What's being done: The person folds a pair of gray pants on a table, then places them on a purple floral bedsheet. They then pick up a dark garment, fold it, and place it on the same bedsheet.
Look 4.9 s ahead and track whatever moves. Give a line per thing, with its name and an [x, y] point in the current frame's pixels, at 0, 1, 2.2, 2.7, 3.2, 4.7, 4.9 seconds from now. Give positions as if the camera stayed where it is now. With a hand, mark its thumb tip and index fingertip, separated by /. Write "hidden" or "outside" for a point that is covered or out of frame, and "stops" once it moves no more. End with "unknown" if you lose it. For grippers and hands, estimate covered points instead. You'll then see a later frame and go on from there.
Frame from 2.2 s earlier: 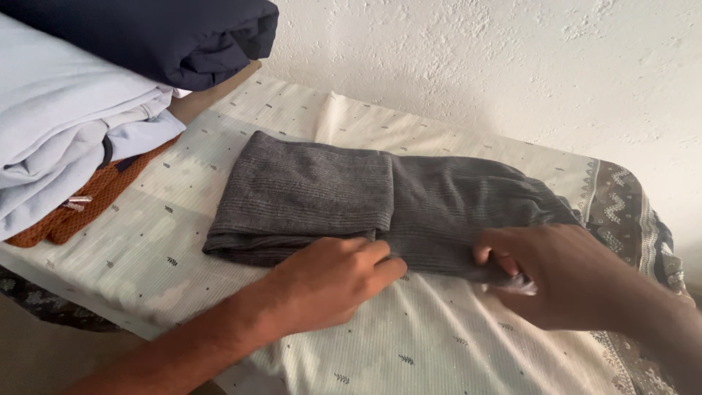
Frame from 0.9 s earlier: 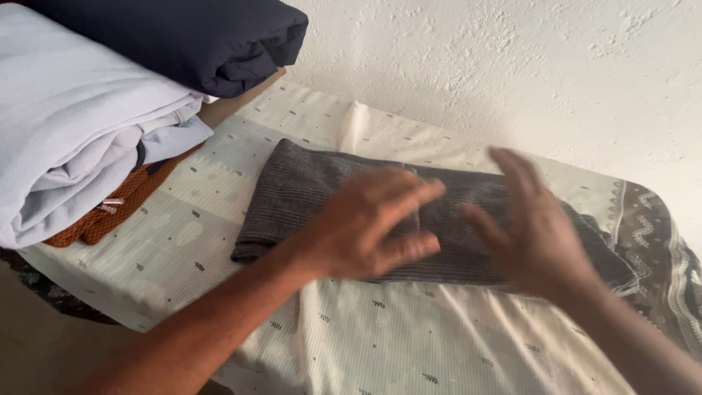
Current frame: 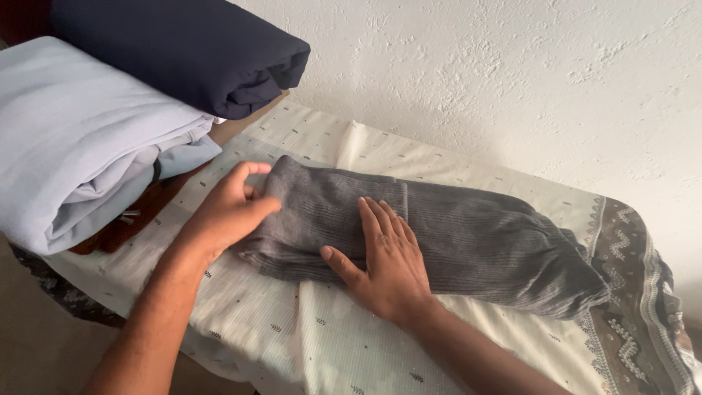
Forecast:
gray ribbed pants: [422, 236] [518, 220] [546, 217] [547, 220] [549, 224] [527, 217] [525, 222]
left hand: [279, 200]/[271, 169] [526, 289]/[541, 232] [504, 252]/[498, 265] [501, 249]/[498, 259] [513, 275]/[521, 267] [449, 150]/[452, 164] [447, 160]/[448, 161]
right hand: [325, 252]/[368, 202] [586, 226]/[590, 193] [597, 280]/[607, 284] [607, 282]/[616, 269] [629, 288]/[644, 279] [600, 182]/[593, 159] [593, 180]/[595, 171]

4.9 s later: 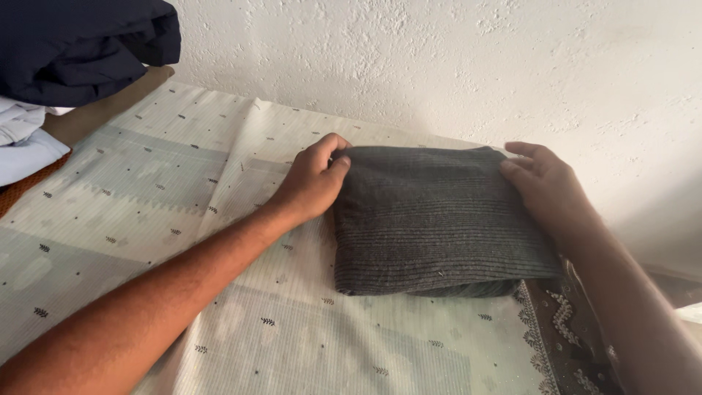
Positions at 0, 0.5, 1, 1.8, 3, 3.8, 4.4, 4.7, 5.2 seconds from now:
gray ribbed pants: [439, 219] [440, 220] [438, 221] [436, 224] [429, 224] [431, 220] [435, 206] [442, 178] [405, 228]
left hand: [348, 159]/[353, 158] [354, 171]/[347, 164] [374, 172]/[354, 134] [381, 278]/[387, 253] [382, 293]/[429, 238] [368, 267]/[411, 222] [389, 224]/[424, 206] [390, 182]/[413, 156] [401, 340]/[415, 301]
right hand: [504, 164]/[509, 151] [502, 197]/[522, 154] [506, 188]/[520, 167] [502, 198]/[507, 173] [450, 300]/[450, 196] [461, 282]/[442, 218] [481, 249]/[471, 199] [485, 171]/[471, 146] [472, 234]/[453, 200]

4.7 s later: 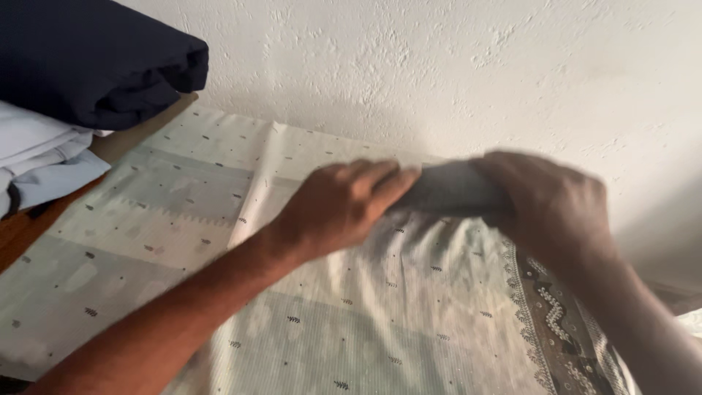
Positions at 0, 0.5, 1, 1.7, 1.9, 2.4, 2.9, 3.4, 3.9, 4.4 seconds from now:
gray ribbed pants: [444, 189] [410, 236] [428, 248] [430, 238] [428, 240] [431, 231] [431, 235] [430, 228] [438, 228] [437, 230]
left hand: [395, 192]/[417, 167] [407, 342]/[421, 305] [368, 231]/[355, 204] [358, 205]/[348, 196] [388, 184]/[374, 177] [389, 168]/[393, 174] [398, 174]/[396, 184] [436, 147]/[418, 150] [448, 157]/[427, 119] [471, 267]/[476, 209]
right hand: [485, 182]/[471, 158] [474, 242]/[455, 209] [505, 255]/[519, 201] [532, 208]/[541, 198] [490, 222]/[524, 192] [488, 243]/[504, 206] [489, 227]/[525, 195] [510, 187]/[524, 174] [510, 193]/[540, 170] [495, 218]/[498, 180]

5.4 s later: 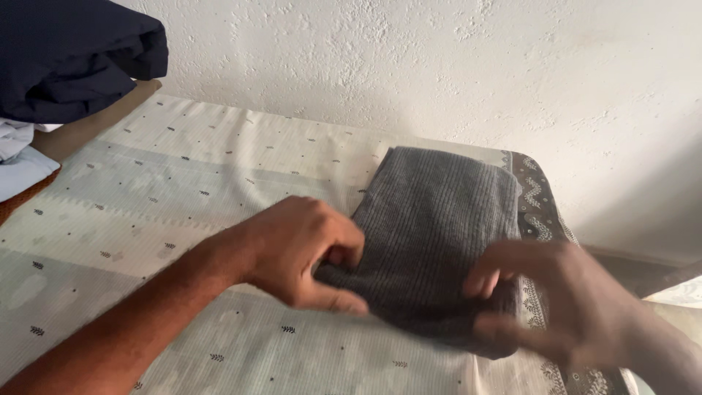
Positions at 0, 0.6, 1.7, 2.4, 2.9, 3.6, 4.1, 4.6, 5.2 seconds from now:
gray ribbed pants: [430, 244] [419, 246] [439, 222] [446, 208] [435, 194] [444, 144] [430, 142] [428, 153] [416, 57]
left hand: [356, 303]/[338, 270] [392, 259]/[398, 199] [410, 135]/[395, 150] [410, 113]/[402, 113] [407, 246]/[359, 286] [379, 143]/[368, 170] [382, 179]/[343, 168] [380, 139]/[371, 162] [284, 23]/[331, 78]
right hand: [479, 315]/[476, 290] [440, 234]/[442, 172] [445, 183]/[441, 155] [443, 159]/[440, 160] [444, 136]/[438, 145] [468, 88]/[461, 114] [480, 128]/[490, 110] [474, 137]/[466, 168] [511, 32]/[479, 96]

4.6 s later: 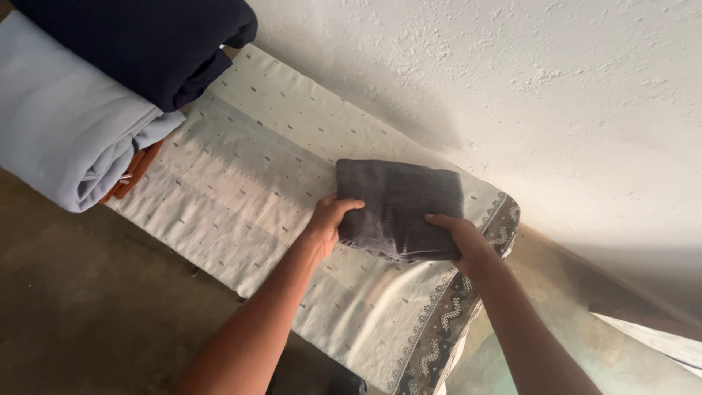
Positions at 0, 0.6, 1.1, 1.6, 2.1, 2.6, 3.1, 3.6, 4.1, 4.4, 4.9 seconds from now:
gray ribbed pants: [399, 211] [375, 204] [204, 199] outside outside outside outside outside outside stops
left hand: [363, 203]/[364, 198] [299, 196]/[330, 190] [101, 201]/[162, 180] outside outside outside outside outside outside outside outside
right hand: [431, 215]/[429, 220] [425, 221]/[421, 218] [253, 207]/[274, 190] outside/[44, 196] outside [11, 154]/[57, 139] outside outside outside/[9, 95] outside/[0, 91] outside

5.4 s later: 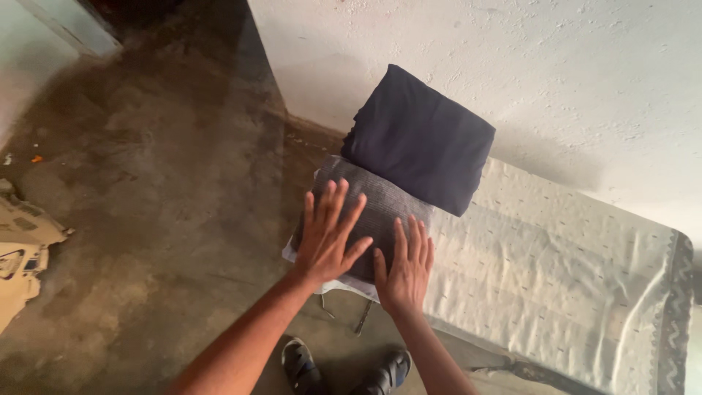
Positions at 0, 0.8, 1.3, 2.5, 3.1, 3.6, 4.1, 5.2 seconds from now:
gray ribbed pants: [362, 222] [360, 236] [360, 235] [372, 242] [401, 275] [439, 273] outside hidden
left hand: [369, 238]/[360, 194] [347, 269]/[317, 274] [353, 259]/[338, 256] [318, 256]/[342, 242] [286, 247]/[345, 241] [373, 274]/[375, 238] [404, 386]/[443, 329] unknown
right hand: [378, 249]/[400, 219] [405, 251]/[428, 245] [402, 253]/[417, 246] [409, 247]/[397, 246] [459, 290]/[446, 272] [506, 288]/[500, 261] outside unknown

